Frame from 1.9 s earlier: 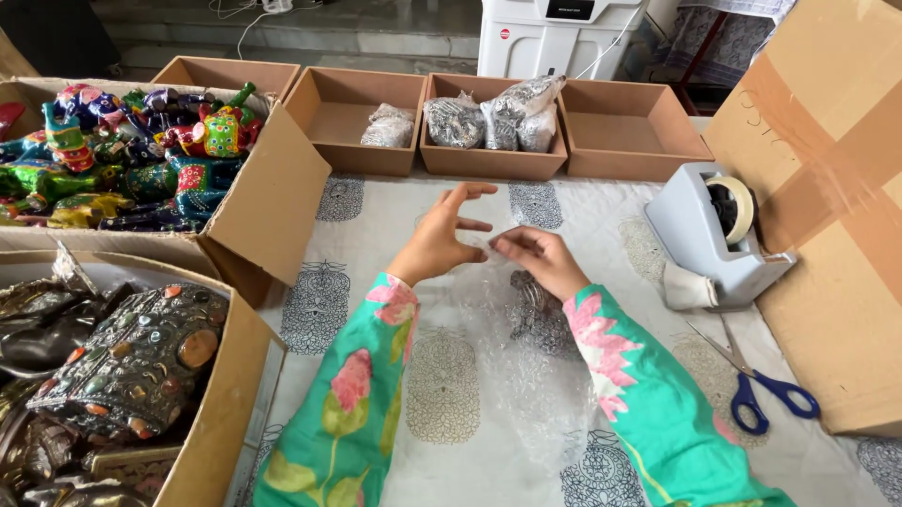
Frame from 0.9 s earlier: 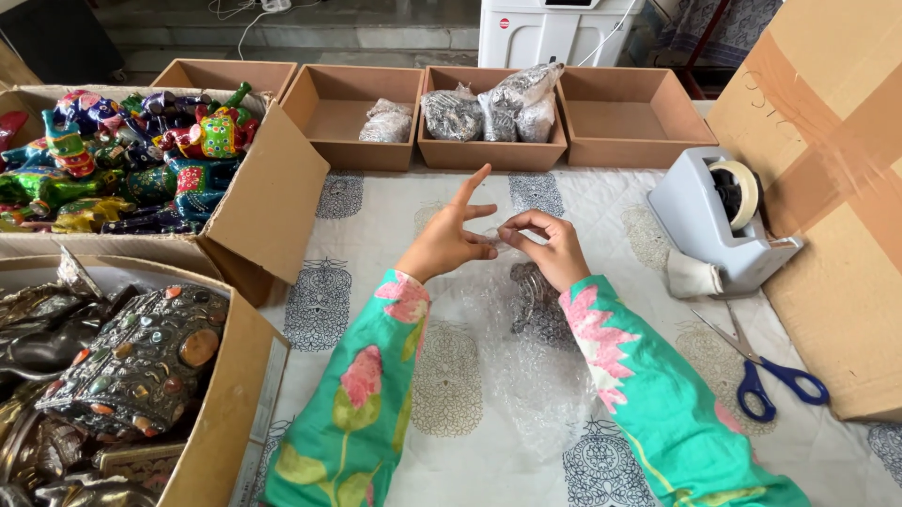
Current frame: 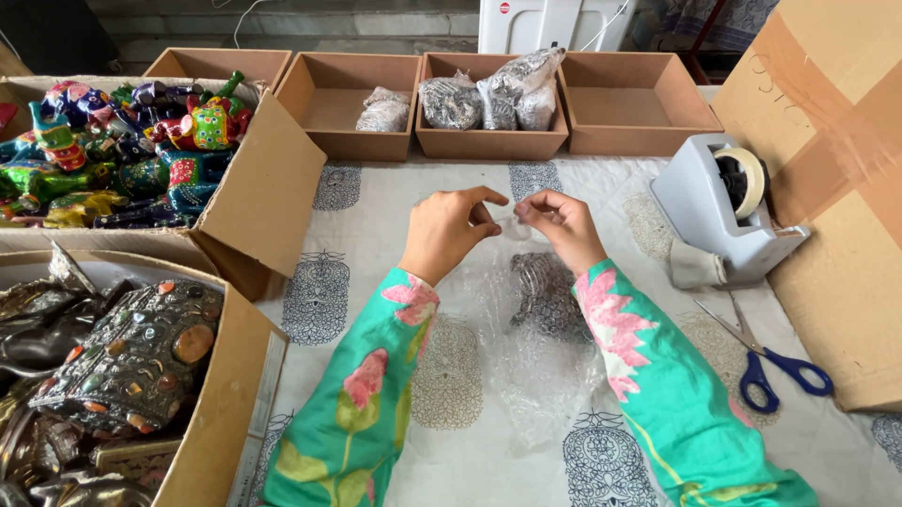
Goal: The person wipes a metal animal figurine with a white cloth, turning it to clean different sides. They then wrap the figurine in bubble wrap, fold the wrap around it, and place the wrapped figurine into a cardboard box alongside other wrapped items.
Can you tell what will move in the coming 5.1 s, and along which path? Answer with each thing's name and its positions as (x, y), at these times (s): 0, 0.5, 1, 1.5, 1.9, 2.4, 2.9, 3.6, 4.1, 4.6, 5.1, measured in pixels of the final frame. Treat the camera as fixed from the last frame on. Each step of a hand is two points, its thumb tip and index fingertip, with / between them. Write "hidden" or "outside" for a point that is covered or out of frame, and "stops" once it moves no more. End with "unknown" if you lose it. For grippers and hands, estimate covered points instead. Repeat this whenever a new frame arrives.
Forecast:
bronze metal lion figurine: (547, 293) (547, 293) (547, 293) (547, 293) (547, 293) (547, 293) (547, 293) (554, 291) (625, 253) (555, 299) (542, 308)
clear bubble wrap sheet: (538, 332) (539, 340) (542, 336) (540, 340) (543, 339) (537, 312) (540, 318) (526, 311) (534, 296) (532, 308) (534, 299)
left hand: (499, 229)/(503, 203) (511, 251)/(484, 147) (496, 245)/(488, 196) (502, 244)/(491, 240) (510, 250)/(524, 214) (454, 227)/(439, 194) (531, 309)/(494, 232) (528, 299)/(496, 233) (527, 321)/(496, 231) (515, 286)/(519, 233) (513, 226)/(498, 197)
right hand: (523, 211)/(520, 211) (528, 200)/(529, 204) (523, 225)/(543, 200) (512, 225)/(531, 216) (513, 220)/(525, 208) (563, 263)/(572, 211) (634, 258)/(609, 232) (580, 284)/(583, 244) (607, 278)/(660, 230) (557, 342)/(589, 270) (547, 357)/(558, 276)

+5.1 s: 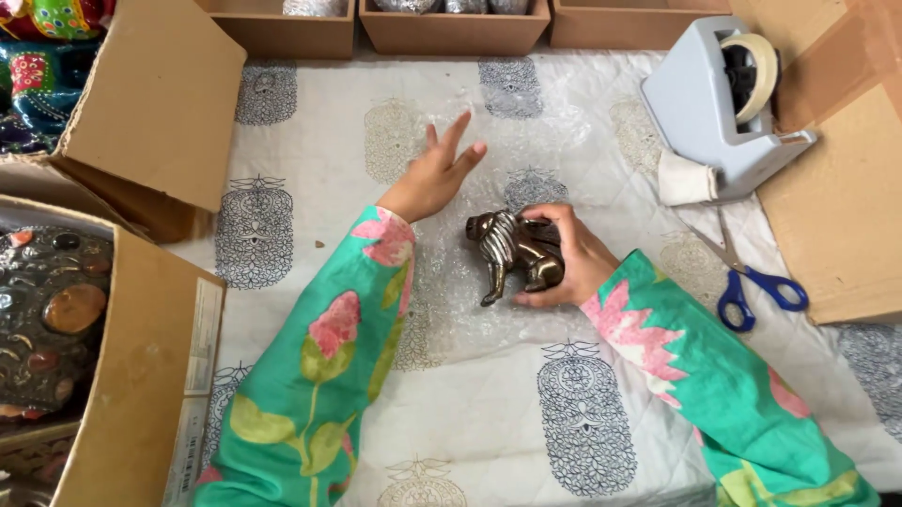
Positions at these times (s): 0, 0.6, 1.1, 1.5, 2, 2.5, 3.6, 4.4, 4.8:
clear bubble wrap sheet: (507, 239) (495, 231) (494, 233) (502, 230) (504, 237) (513, 222) (522, 258) stops
left hand: (484, 154)/(467, 118) (561, 334)/(559, 324) (553, 331)/(547, 317) (553, 308)/(551, 294) (537, 294)/(533, 281) (544, 328)/(546, 320) (567, 225)/(555, 157) (528, 156)/(490, 141) (487, 125)/(484, 138)
right hand: (520, 302)/(534, 213) (547, 253)/(520, 219) (534, 268)/(515, 219) (549, 264)/(529, 213) (567, 283)/(563, 275) (570, 256)/(568, 251) (564, 233)/(570, 202) (719, 200)/(739, 193) (778, 213)/(775, 203)

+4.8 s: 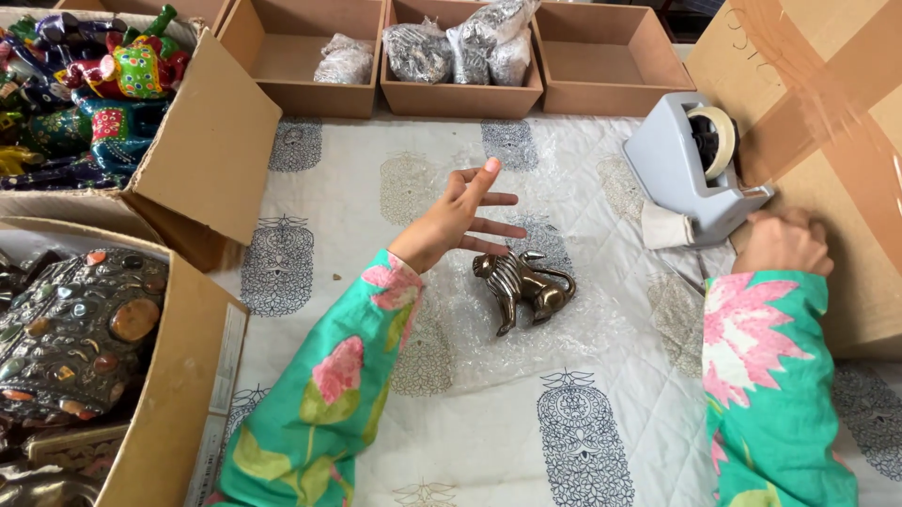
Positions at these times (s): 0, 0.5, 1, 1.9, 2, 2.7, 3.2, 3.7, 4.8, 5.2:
bronze metal lion figurine: (521, 286) (516, 278) (519, 280) (514, 263) (516, 260) (541, 273) (541, 273) (541, 273) (523, 266) (526, 269)
clear bubble wrap sheet: (524, 284) (524, 284) (514, 275) (513, 267) (515, 268) (550, 251) (528, 255) (529, 253) (504, 255) (505, 255)
left hand: (493, 163)/(489, 175) (571, 356)/(551, 316) (561, 374)/(547, 350) (572, 381)/(558, 360) (573, 381)/(559, 359) (537, 265)/(525, 262) (547, 257)/(520, 242) (524, 252)/(515, 244) (444, 199)/(408, 174) (464, 216)/(419, 187)
right hand: (760, 245)/(757, 236) (548, 276)/(544, 252) (523, 320)/(519, 247) (513, 304)/(517, 235) (515, 306)/(522, 231) (581, 313)/(570, 250) (554, 252)/(544, 241) (570, 235)/(593, 213) (541, 279)/(529, 250) (542, 280)/(525, 249)

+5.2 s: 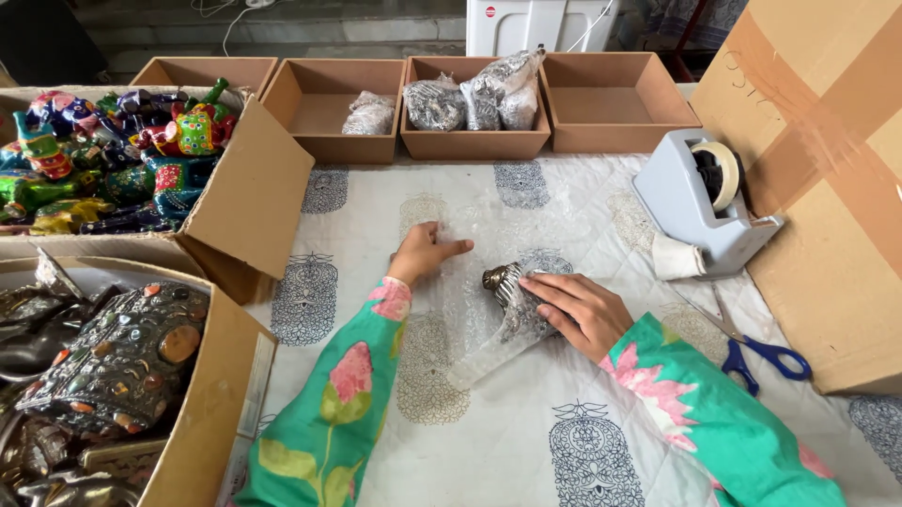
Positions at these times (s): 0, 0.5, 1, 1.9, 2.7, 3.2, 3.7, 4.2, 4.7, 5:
bronze metal lion figurine: (524, 297) (524, 300) (524, 305) (532, 297) (523, 296) (517, 294) (516, 297) (521, 299) (530, 283) (534, 277)
clear bubble wrap sheet: (505, 284) (516, 296) (524, 293) (541, 280) (513, 297) (508, 297) (515, 318) (519, 320) (517, 318) (518, 311)
left hand: (472, 249)/(431, 223) (510, 250)/(498, 245) (503, 275)/(521, 255) (541, 297)/(541, 279) (489, 228)/(501, 223) (480, 217)/(496, 218) (484, 218)/(500, 221) (467, 213)/(485, 215) (454, 227)/(469, 233) (453, 226)/(468, 232)
right hand: (542, 309)/(525, 279) (543, 306)/(524, 280) (544, 307)/(530, 281) (543, 314)/(543, 298) (567, 304)/(553, 260) (521, 315)/(514, 260) (521, 350)/(524, 276) (524, 341)/(527, 267) (523, 325)/(545, 264) (522, 311)/(547, 256)

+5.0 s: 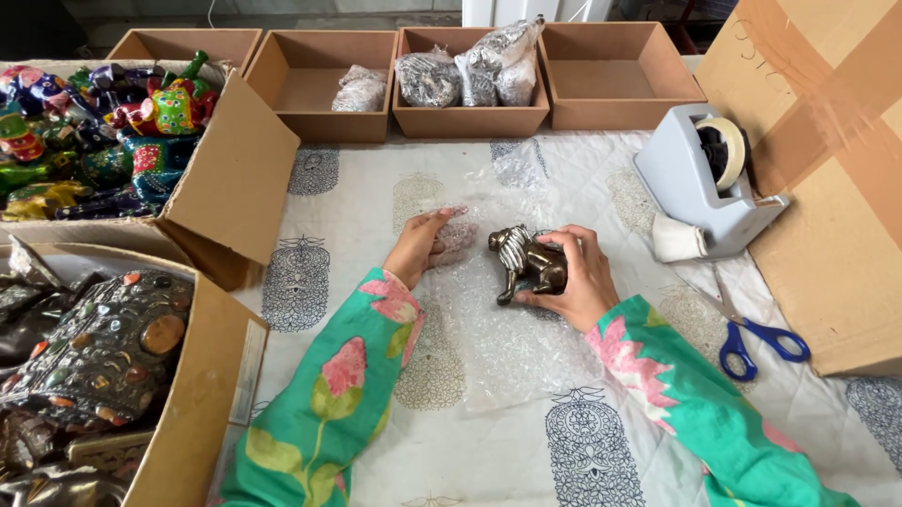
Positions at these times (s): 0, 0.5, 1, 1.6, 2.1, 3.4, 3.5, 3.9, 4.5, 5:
clear bubble wrap sheet: (514, 296) (516, 287) (528, 310) (531, 310) (526, 312) (534, 270) (533, 271) (507, 296) stops
left hand: (447, 210)/(463, 216) (437, 202)/(454, 205) (508, 237)/(518, 226) (524, 302)/(532, 270) (529, 308)/(541, 287) (592, 294)/(574, 292) (582, 277)/(568, 273) (520, 231)/(514, 233) (532, 240)/(508, 242) (536, 247)/(520, 226)
right hand: (518, 296)/(544, 240) (518, 312)/(534, 242) (540, 300)/(577, 221) (562, 285)/(551, 274) (569, 288)/(557, 270) (565, 298)/(546, 263) (575, 277)/(555, 264) (558, 293)/(564, 270) (561, 264)/(561, 263) (556, 263)/(564, 264)

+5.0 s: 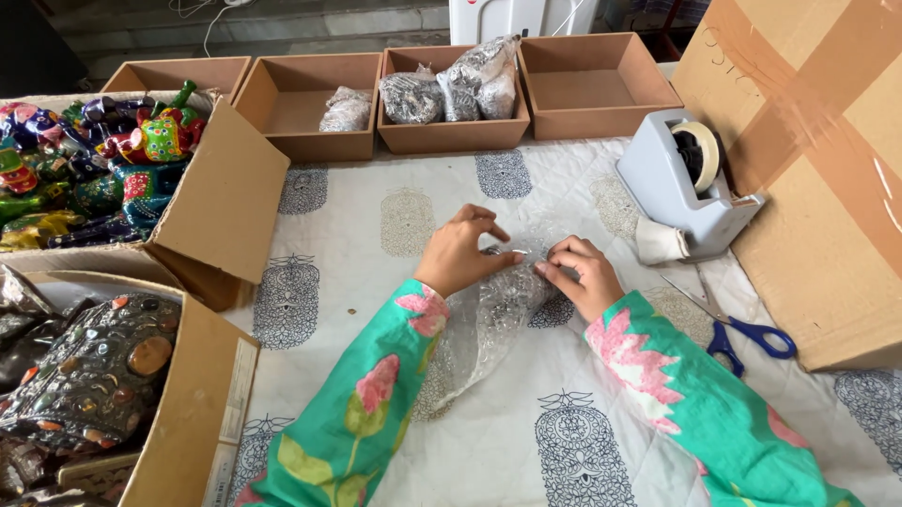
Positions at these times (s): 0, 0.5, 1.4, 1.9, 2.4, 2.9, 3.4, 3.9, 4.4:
left hand: (520, 254)/(504, 234) (520, 266)/(512, 251) (514, 262)/(504, 255) (510, 262)/(502, 258) (507, 263)/(493, 247) (504, 266)/(509, 258) (501, 262)/(507, 254) stops
right hand: (541, 269)/(549, 270) (542, 266)/(552, 269) (540, 268)/(550, 271) (538, 261)/(542, 240) (526, 251)/(533, 243) (530, 260)/(535, 248) (538, 276)/(537, 266) (605, 267)/(605, 265) (578, 233)/(590, 200)

